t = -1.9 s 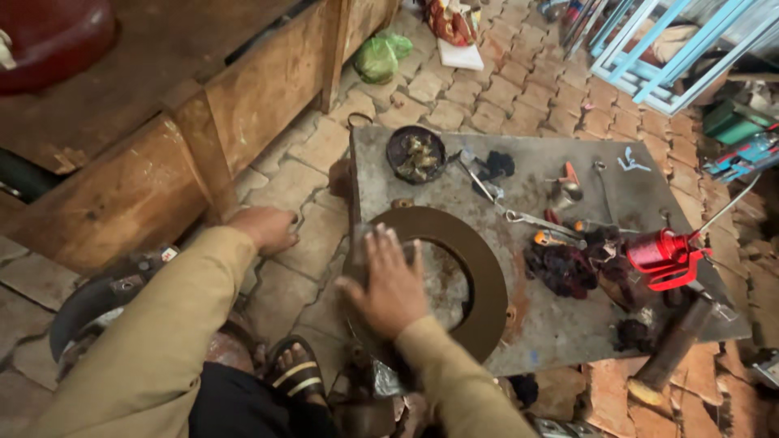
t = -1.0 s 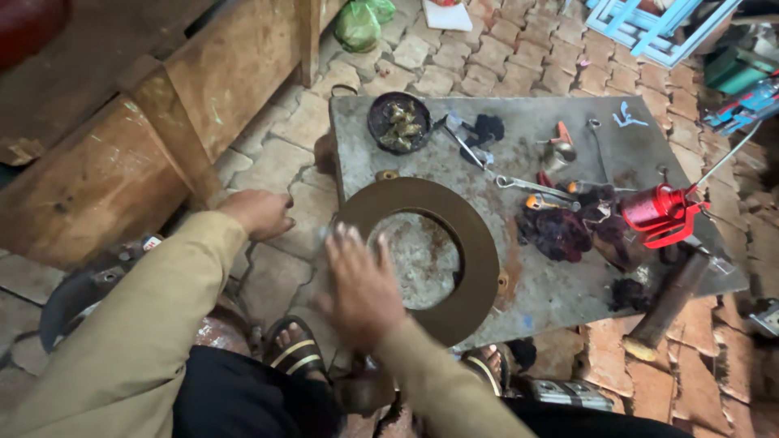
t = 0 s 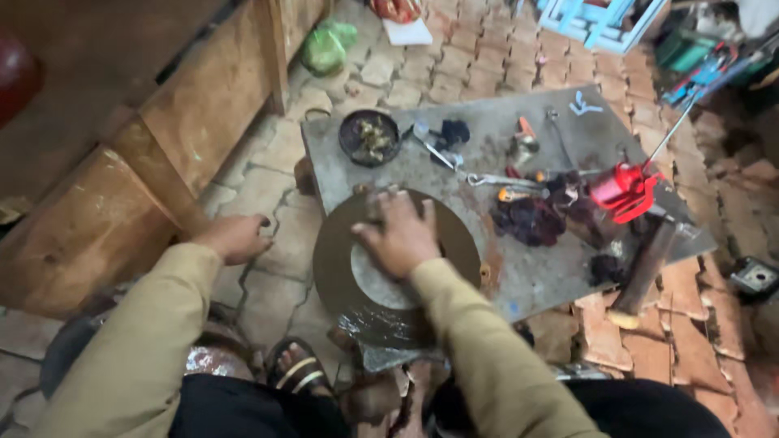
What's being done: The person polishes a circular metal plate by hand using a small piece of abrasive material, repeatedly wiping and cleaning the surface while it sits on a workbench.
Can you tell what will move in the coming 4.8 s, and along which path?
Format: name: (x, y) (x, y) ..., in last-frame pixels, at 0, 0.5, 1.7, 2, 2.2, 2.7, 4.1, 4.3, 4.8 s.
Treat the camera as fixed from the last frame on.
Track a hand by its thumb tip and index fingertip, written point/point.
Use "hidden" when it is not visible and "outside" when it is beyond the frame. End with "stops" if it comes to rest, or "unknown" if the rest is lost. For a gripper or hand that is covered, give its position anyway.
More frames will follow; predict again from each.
small gray-brown sandpaper piece: (380, 201) (341, 302) (402, 201) (424, 315) (320, 283) (435, 290) (430, 238) (408, 322) (414, 219)
left hand: (269, 243)/(263, 223) (252, 237)/(248, 218) (252, 243)/(247, 226) (247, 236)/(241, 219) (252, 241)/(246, 225) (236, 243)/(230, 224) (240, 255)/(236, 238) (241, 243)/(236, 225) (251, 246)/(247, 228)
right hand: (360, 235)/(386, 198) (334, 358)/(352, 290) (382, 230)/(406, 191) (401, 363)/(432, 295) (316, 346)/(334, 275) (412, 334)/(442, 277) (410, 270)/(436, 229) (385, 366)/(414, 302) (397, 254)/(423, 213)

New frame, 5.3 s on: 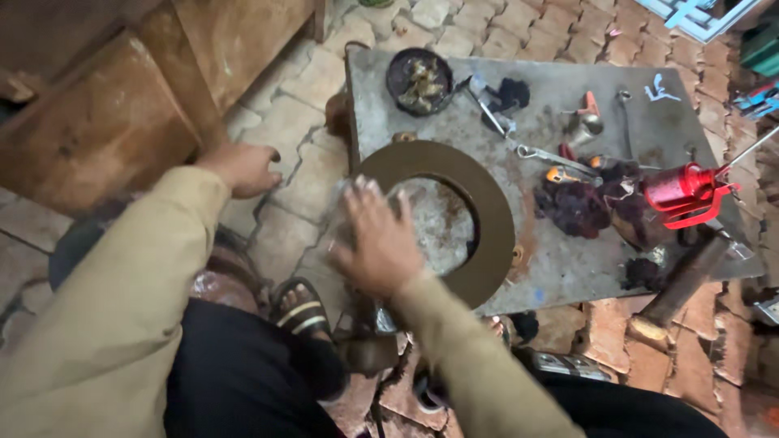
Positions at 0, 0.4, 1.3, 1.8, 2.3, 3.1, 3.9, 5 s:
small gray-brown sandpaper piece: (348, 198) (466, 256) (404, 289) hidden hidden (486, 247) (491, 204) (454, 287)
left hand: (278, 179)/(274, 158) (278, 154)/(274, 133) (284, 166)/(279, 149) (264, 163)/(264, 155) (271, 153)/(269, 140) (277, 168)/(274, 147) (281, 168)/(280, 147) (276, 168)/(274, 151)
right hand: (334, 247)/(359, 189) (433, 294)/(476, 244) (377, 344)/(416, 275) (369, 224)/(403, 180) (365, 258)/(405, 206) (456, 284)/(496, 240) (461, 235)/(500, 198) (423, 317)/(465, 265)

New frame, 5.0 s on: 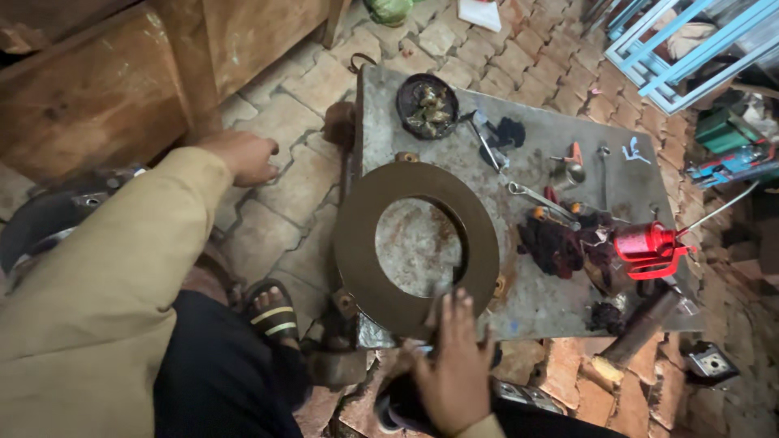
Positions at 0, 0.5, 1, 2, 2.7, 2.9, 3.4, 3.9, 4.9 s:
small gray-brown sandpaper piece: (439, 309) (367, 187) (475, 240) (373, 187) (402, 305) (363, 264) (411, 180) (359, 204) (449, 314)
left hand: (271, 172)/(270, 154) (270, 172)/(268, 151) (275, 171)/(272, 149) (265, 172)/(261, 148) (263, 178)/(260, 160) (260, 174)/(259, 155) (255, 175)/(254, 155) (264, 175)/(260, 154) (261, 180)/(260, 159)
right hand: (407, 336)/(452, 288) (347, 225)/(381, 177) (446, 272)/(484, 237) (351, 222)/(382, 176) (377, 350)/(417, 293) (337, 324)/(371, 259) (387, 210)/(419, 173) (338, 257)/(372, 198) (416, 347)/(459, 301)

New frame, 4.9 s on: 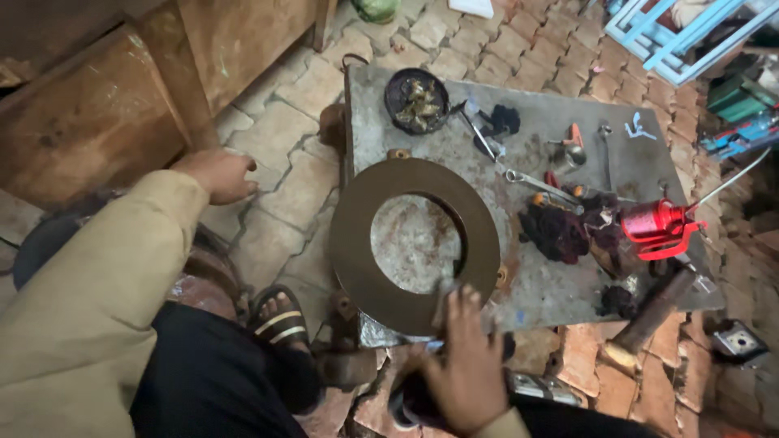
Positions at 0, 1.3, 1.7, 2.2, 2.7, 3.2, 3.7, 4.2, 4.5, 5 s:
small gray-brown sandpaper piece: (447, 301) (322, 255) (443, 190) (417, 306) (396, 161) (400, 316) (442, 183) (340, 253) (408, 174) (405, 309)
right hand: (416, 336)/(457, 287) (305, 316)/(337, 247) (421, 215)/(450, 179) (388, 354)/(427, 294) (373, 198)/(405, 158) (369, 366)/(406, 293) (418, 214)/(451, 174) (329, 314)/(356, 245) (386, 204)/(419, 161) (373, 367)/(406, 293)

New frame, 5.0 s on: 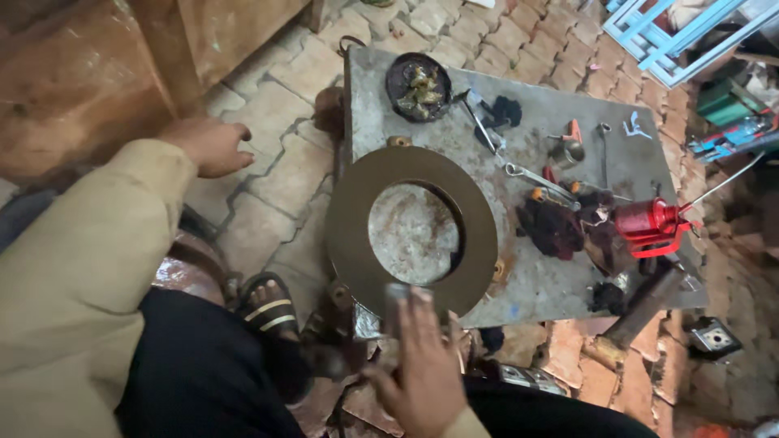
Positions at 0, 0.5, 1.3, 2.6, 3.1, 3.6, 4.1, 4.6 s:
small gray-brown sandpaper piece: (398, 305) (412, 164) (406, 302) (507, 269) (507, 287) (500, 285) stops
dark purple rag: (598, 213) (598, 213) (598, 213) (598, 213) (598, 213) (603, 231) (640, 225) (702, 200)
left hand: (247, 163)/(243, 139) (248, 155)/(245, 132) (245, 167)/(241, 144) (245, 184)/(241, 163) (258, 190)/(253, 169) (249, 190)/(244, 167) (240, 189)/(234, 167) (241, 182)/(233, 159)
right hand: (367, 365)/(404, 291) (387, 201)/(423, 159) (417, 338)/(420, 294) (546, 265)/(538, 243) (561, 287)/(556, 257) (612, 246)/(622, 225) (661, 222)/(647, 219) (732, 187)/(712, 197)

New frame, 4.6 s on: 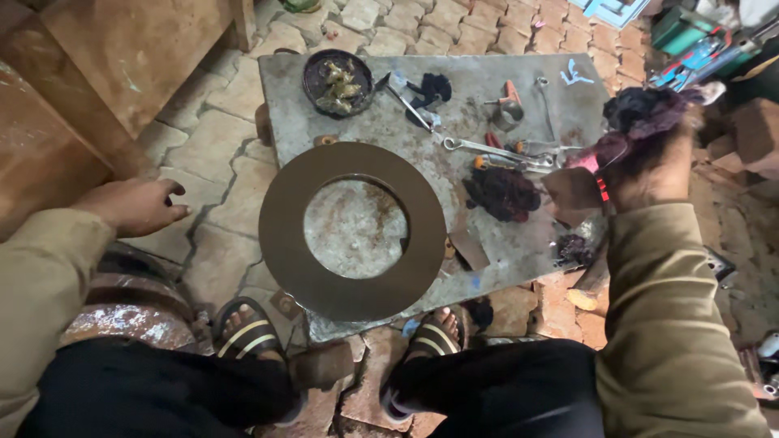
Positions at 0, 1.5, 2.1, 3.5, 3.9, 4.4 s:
dark purple rag: (645, 119) (625, 152) outside (407, 203) (392, 175) (355, 153)
tan sandpaper piece: hidden (574, 183) (583, 206) (500, 209) stops
left hand: (188, 209)/(179, 189) (565, 207)/(556, 189) (577, 210)/(570, 205) (197, 161)/(187, 123) (176, 161)/(157, 136) (179, 156)/(163, 138)
right hand: (672, 98)/(653, 113) (660, 104)/(659, 118) (768, 105)/(757, 114) (399, 243)/(409, 186) (368, 215)/(385, 159) (304, 198)/(340, 140)

